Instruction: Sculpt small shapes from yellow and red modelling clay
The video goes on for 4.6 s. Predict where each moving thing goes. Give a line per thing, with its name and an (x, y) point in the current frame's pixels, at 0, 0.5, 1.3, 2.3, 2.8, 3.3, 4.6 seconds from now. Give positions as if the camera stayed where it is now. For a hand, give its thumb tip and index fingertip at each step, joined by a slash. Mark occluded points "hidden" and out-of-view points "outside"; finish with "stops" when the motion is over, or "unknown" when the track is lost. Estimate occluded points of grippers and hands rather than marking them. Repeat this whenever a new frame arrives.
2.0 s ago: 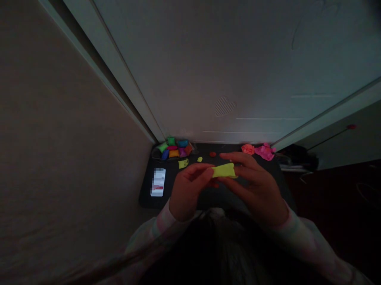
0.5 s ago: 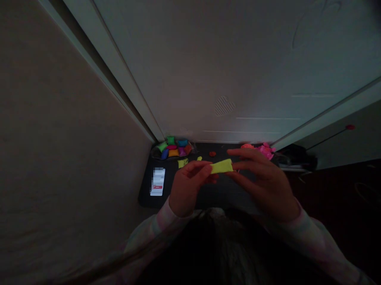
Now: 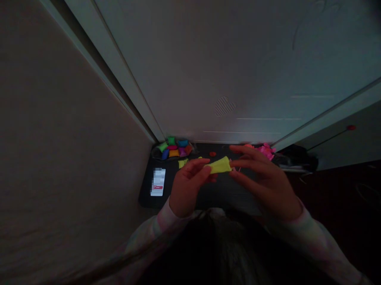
yellow clay column: (220, 165) (225, 167) (226, 167) (224, 168) (227, 169) stops
left hand: (211, 168)/(210, 162) (220, 177)/(215, 165) (219, 177)/(215, 164) (214, 175)/(213, 165) (218, 180)/(220, 168) (217, 180)/(224, 166) (221, 184)/(227, 173)
right hand: (233, 175)/(228, 167) (225, 177)/(220, 169) (227, 176)/(225, 172) (233, 179)/(231, 170) (224, 179)/(222, 172) (227, 179)/(224, 172) (229, 177)/(224, 172)

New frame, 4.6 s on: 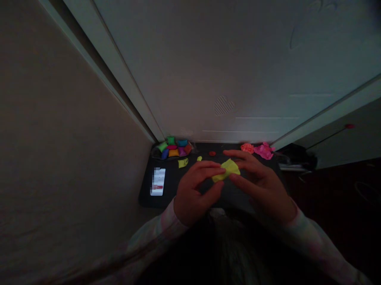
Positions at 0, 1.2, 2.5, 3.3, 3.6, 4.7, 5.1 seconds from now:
yellow clay column: (228, 169) (225, 169) (226, 169) (228, 177) (227, 181) (233, 189) (228, 182)
left hand: (220, 183)/(227, 172) (220, 175)/(223, 172) (219, 180)/(209, 164) (215, 184)/(219, 175) (216, 185)/(217, 177) (225, 204)/(224, 181) (222, 194)/(222, 177)
right hand: (228, 177)/(224, 171) (229, 175)/(223, 171) (228, 184)/(233, 171) (235, 182)/(233, 179) (242, 182)/(237, 178) (242, 186)/(241, 182) (237, 185)/(233, 177)

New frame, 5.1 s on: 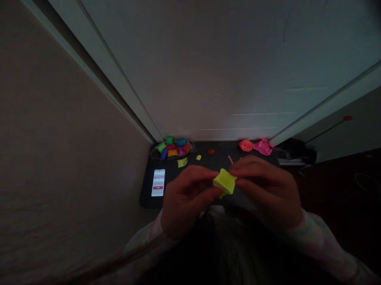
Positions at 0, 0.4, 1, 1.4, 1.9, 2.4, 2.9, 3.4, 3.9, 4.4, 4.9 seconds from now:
yellow clay column: (225, 181) (221, 179) (209, 179) (209, 180) (214, 185) (216, 187) (219, 186) (224, 179) (226, 176) (223, 174) (222, 170)
left hand: (220, 193)/(219, 176) (225, 195)/(219, 166) (221, 184)/(217, 180) (220, 182)/(216, 181) (219, 186)/(218, 184) (222, 187)/(221, 184) (222, 190)/(223, 176) (221, 190)/(218, 168) (215, 184)/(218, 179) (211, 181)/(214, 178) (215, 181)/(216, 173)
right hand: (234, 184)/(229, 176) (232, 182)/(229, 174) (229, 194)/(217, 180) (232, 194)/(225, 178) (224, 193)/(221, 182) (225, 192)/(222, 185) (227, 188)/(223, 181) (227, 181)/(226, 177) (227, 177)/(226, 174) (226, 178)/(226, 171) (227, 174)/(227, 171)

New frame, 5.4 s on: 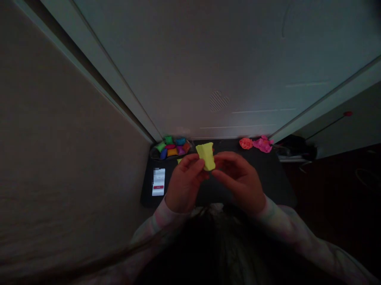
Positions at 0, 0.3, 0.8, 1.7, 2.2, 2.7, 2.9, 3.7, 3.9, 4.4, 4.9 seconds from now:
yellow clay column: (206, 156) (205, 155) (204, 158) (206, 161) (207, 162) (200, 158) (198, 172) (201, 178) (202, 177) (201, 177) (205, 161)
left hand: (204, 160)/(201, 156) (204, 160)/(201, 157) (208, 163)/(209, 157) (210, 166)/(211, 160) (211, 166)/(212, 159) (206, 165)/(203, 158) (202, 176)/(200, 170) (201, 180)/(201, 175) (202, 181)/(200, 172) (199, 185)/(196, 175) (204, 166)/(200, 158)
right hand: (214, 174)/(215, 159) (213, 170)/(212, 164) (212, 171)/(213, 165) (213, 174)/(215, 162) (215, 173)/(216, 160) (217, 171)/(218, 160) (225, 184)/(226, 178) (236, 207)/(236, 202) (236, 208)/(237, 203) (230, 202)/(231, 200) (233, 187)/(230, 186)

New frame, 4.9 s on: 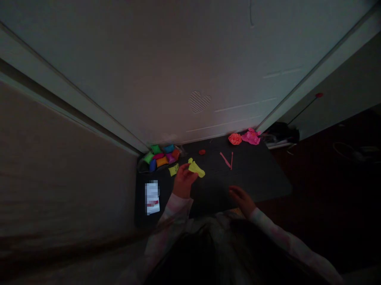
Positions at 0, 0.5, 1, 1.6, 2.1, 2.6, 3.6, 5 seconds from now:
yellow clay column: (196, 169) (219, 180) (211, 176) (215, 171) stops
red clay lump: (202, 152) (202, 152) (202, 152) (203, 150) (205, 156) (206, 184) (195, 160) hidden
left hand: (197, 174)/(191, 166) (216, 189)/(214, 168) (210, 183)/(210, 173) (203, 157)/(203, 149) (206, 158)/(206, 158) (207, 190)/(209, 187) (195, 168)/(197, 164) (181, 166)/(186, 139)
right hand: (230, 190)/(227, 188) (228, 156)/(204, 156) (210, 185)/(207, 175) (216, 174)/(213, 168) (226, 177)/(224, 168) (207, 188)/(205, 187) (234, 160)/(233, 153) (185, 185)/(178, 140)

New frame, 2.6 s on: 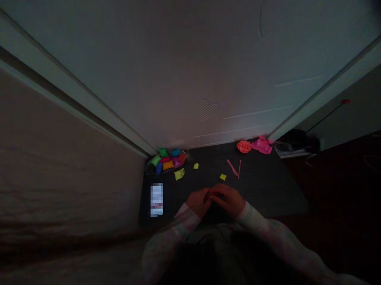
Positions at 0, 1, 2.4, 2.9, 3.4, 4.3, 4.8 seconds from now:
red clay lump: (210, 192) (201, 166) hidden (207, 164) stops
small thin strip of red clay: hidden (229, 167) hidden hidden hidden hidden (207, 191)
left hand: (211, 198)/(213, 196) (200, 173)/(202, 169) (183, 176)/(190, 149) (159, 182)/(171, 148) (153, 178)/(164, 150) (190, 174)/(194, 167) (209, 195)/(213, 191)
right hand: (210, 196)/(208, 195) (239, 170)/(239, 163) (185, 197)/(181, 153) unknown

